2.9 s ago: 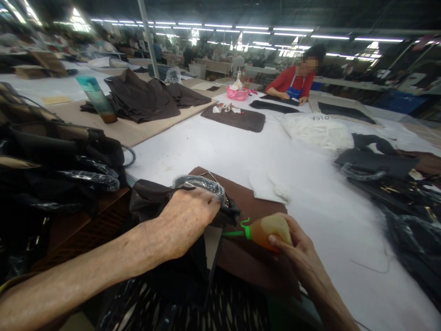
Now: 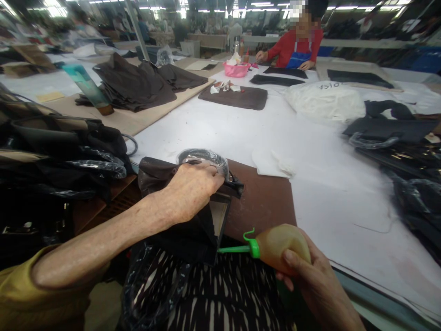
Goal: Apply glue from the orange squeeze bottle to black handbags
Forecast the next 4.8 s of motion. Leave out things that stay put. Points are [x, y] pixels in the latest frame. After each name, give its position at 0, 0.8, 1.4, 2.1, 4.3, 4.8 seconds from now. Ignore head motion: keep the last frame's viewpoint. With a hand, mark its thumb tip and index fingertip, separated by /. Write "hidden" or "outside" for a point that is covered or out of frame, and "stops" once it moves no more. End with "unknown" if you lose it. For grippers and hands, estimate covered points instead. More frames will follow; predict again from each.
orange squeeze bottle with green nozzle: [281, 248] [272, 221] [269, 203] [273, 215] hidden [354, 164]
black handbag with tan side panels: [185, 219] [185, 217] [189, 205] [190, 206] [200, 129] [222, 189]
left hand: [206, 183]/[213, 188] [207, 186]/[215, 186] [207, 169]/[211, 176] [210, 171]/[212, 176] [235, 144]/[235, 152] [239, 235]/[245, 232]
right hand: [282, 245]/[278, 231] [272, 223]/[281, 208] [269, 207]/[279, 192] [274, 214]/[283, 201] unknown

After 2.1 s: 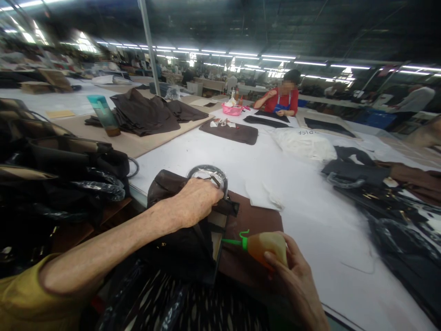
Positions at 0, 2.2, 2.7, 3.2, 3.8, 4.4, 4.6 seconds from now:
orange squeeze bottle with green nozzle: [266, 249] hidden [326, 205] [269, 164] [337, 173] [299, 172] [297, 173]
black handbag with tan side panels: [189, 235] [207, 165] [220, 219] [215, 216] [225, 221] [224, 230] [231, 229]
left hand: [210, 200]/[212, 206] [234, 180]/[233, 186] [235, 270]/[240, 267] [240, 275]/[243, 265] [221, 228]/[226, 232] [223, 207]/[213, 190] [237, 203]/[217, 187]

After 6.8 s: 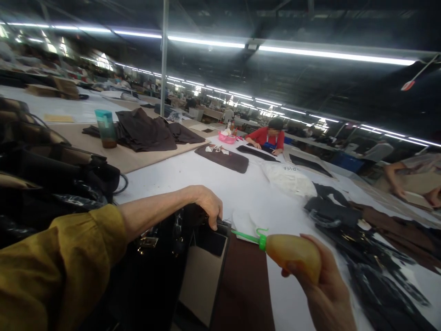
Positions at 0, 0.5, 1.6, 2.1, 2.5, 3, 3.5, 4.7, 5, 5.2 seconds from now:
orange squeeze bottle with green nozzle: [291, 254] [284, 247] [289, 259] [285, 253] [282, 257] [274, 272] [279, 264] [248, 300] [255, 295] [263, 293]
black handbag with tan side panels: [169, 271] [171, 271] [172, 267] [179, 264] [176, 264] [177, 260] [176, 261] [174, 266] [178, 245] [179, 237]
left hand: [214, 232]/[213, 231] [215, 234]/[214, 234] [216, 228]/[216, 226] [220, 224]/[223, 218] [218, 223]/[221, 220] [217, 223]/[218, 220] [218, 224]/[217, 222] [216, 221]/[217, 224] [214, 209]/[214, 212] [213, 211]/[216, 211]
right hand: [292, 256]/[303, 237] [284, 252]/[294, 233] [289, 264]/[300, 244] [287, 258]/[296, 239] [282, 260]/[291, 241] [274, 276]/[283, 255] [278, 270]/[288, 250] [251, 308]/[258, 281] [259, 299]/[261, 277] [265, 295]/[264, 277]

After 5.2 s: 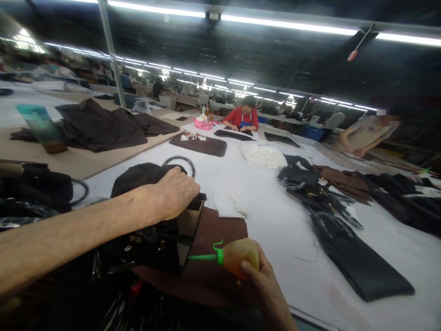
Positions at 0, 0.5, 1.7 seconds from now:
orange squeeze bottle with green nozzle: [240, 257] [233, 251] [226, 255]
black handbag with tan side panels: [148, 232] [133, 242] [130, 263]
left hand: [183, 198]/[188, 197] [170, 218]/[185, 208] [164, 229]/[175, 223]
right hand: [241, 259]/[242, 244] [236, 254]/[240, 237] [225, 256]/[232, 242]

